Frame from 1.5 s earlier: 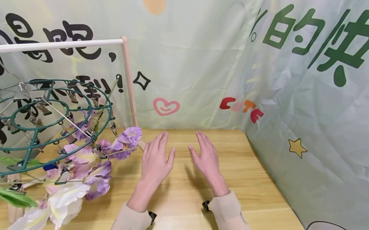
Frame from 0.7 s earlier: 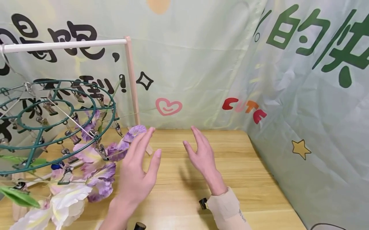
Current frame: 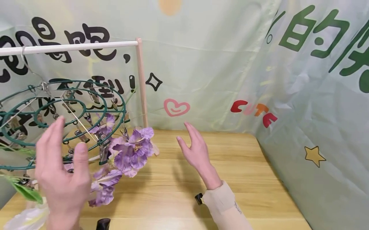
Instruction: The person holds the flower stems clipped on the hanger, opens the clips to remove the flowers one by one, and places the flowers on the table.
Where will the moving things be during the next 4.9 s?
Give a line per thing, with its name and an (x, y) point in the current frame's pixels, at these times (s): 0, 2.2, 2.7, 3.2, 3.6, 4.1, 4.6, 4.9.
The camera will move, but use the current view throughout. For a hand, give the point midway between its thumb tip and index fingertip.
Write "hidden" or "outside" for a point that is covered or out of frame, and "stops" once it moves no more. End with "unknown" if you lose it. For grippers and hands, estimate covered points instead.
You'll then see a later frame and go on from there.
wooden rack with white rail: (61, 48) (61, 48) (51, 49) (56, 49) (65, 51) (83, 51) (103, 51) (115, 51)
green round clip hanger: (59, 115) (59, 115) (55, 116) (59, 115) (69, 116) (85, 112) (105, 109) (118, 106)
white iris flower: (29, 218) (29, 218) (53, 198) (66, 202) (76, 201) (86, 196) (97, 189) (106, 182)
purple iris flower: (104, 188) (104, 188) (100, 184) (105, 185) (115, 184) (123, 182) (134, 180) (141, 175)
right hand: (184, 129) (148, 99) (148, 100) (149, 101) (157, 104) (170, 106) (185, 108) (194, 109)

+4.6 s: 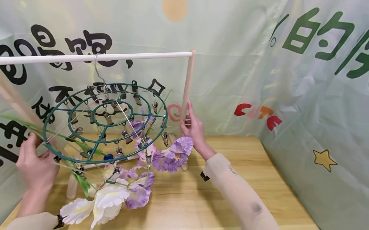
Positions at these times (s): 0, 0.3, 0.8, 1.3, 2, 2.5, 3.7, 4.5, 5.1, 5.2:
wooden rack with white rail: (107, 57) (119, 57) (137, 56) (155, 56) (170, 56) (165, 56) stops
green round clip hanger: (108, 116) (121, 113) (136, 111) (146, 111) (160, 111) (156, 111) stops
white iris flower: (104, 203) (113, 195) (128, 184) (141, 187) (163, 194) (155, 199) stops
purple iris flower: (140, 190) (147, 185) (164, 179) (177, 178) (199, 170) (192, 175) stops
right hand: (189, 112) (198, 113) (211, 115) (223, 116) (234, 118) (232, 119) (234, 130) (196, 164) (162, 180) (158, 180)

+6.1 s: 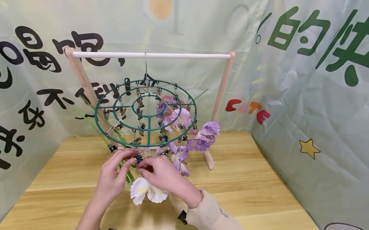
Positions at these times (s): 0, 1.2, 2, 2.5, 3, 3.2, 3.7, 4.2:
white iris flower: (147, 191) (149, 193) (153, 194) (157, 196) (165, 200) (172, 202) (194, 207) (207, 204)
left hand: (138, 156) (139, 160) (139, 160) (138, 160) (139, 160) (139, 158) (131, 153) (131, 153)
right hand: (140, 170) (142, 172) (144, 174) (148, 176) (155, 180) (161, 182) (180, 187) (197, 186)

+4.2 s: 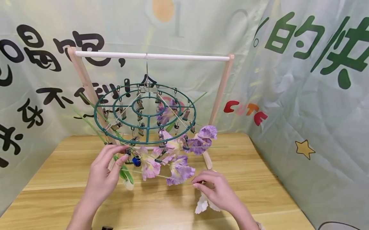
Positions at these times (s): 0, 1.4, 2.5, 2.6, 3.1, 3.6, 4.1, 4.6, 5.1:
white iris flower: (206, 203) (242, 180) (230, 186) (230, 186) stops
left hand: (130, 153) (140, 151) (140, 153) (140, 153) (132, 153) (131, 153) (131, 150) (129, 149) (134, 155)
right hand: (196, 187) (237, 163) (233, 176) (232, 176) (232, 176) (232, 171) (240, 157) (230, 156) (207, 157)

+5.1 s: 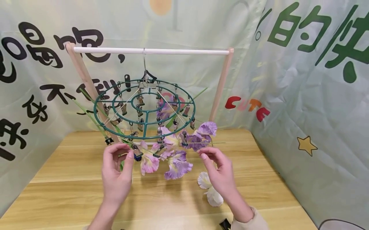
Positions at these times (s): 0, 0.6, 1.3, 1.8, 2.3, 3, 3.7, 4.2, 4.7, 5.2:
purple iris flower: (178, 165) (178, 165) (178, 165) (178, 165) (171, 171) (172, 171) (171, 170) (171, 171) (170, 172) (175, 174)
left hand: (131, 150) (149, 153) (148, 150) (149, 150) (150, 151) (167, 147) (168, 148) (167, 151) stops
right hand: (204, 154) (181, 153) (169, 150) (166, 147) (165, 157) (166, 158) (166, 159) (165, 160) (165, 161) (171, 162)

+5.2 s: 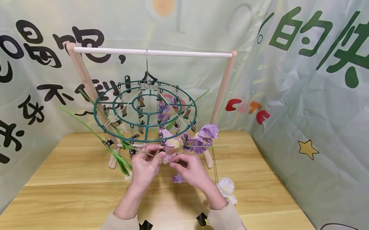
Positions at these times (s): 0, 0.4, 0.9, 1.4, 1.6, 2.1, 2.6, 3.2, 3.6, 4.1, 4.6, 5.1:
purple iris flower: (179, 178) (189, 182) (205, 183) (220, 173) (226, 173) (232, 172) (238, 181) (237, 182) (233, 182) (230, 184) (231, 184) (234, 184)
left hand: (166, 152) (164, 151) (161, 148) (159, 146) (161, 146) (161, 146) (161, 146) (163, 146) (163, 147) (163, 146) (161, 146) (162, 148)
right hand: (172, 165) (182, 168) (199, 171) (217, 166) (225, 164) (242, 159) (242, 160) (238, 163) (233, 165) (229, 168) (232, 168) (236, 162)

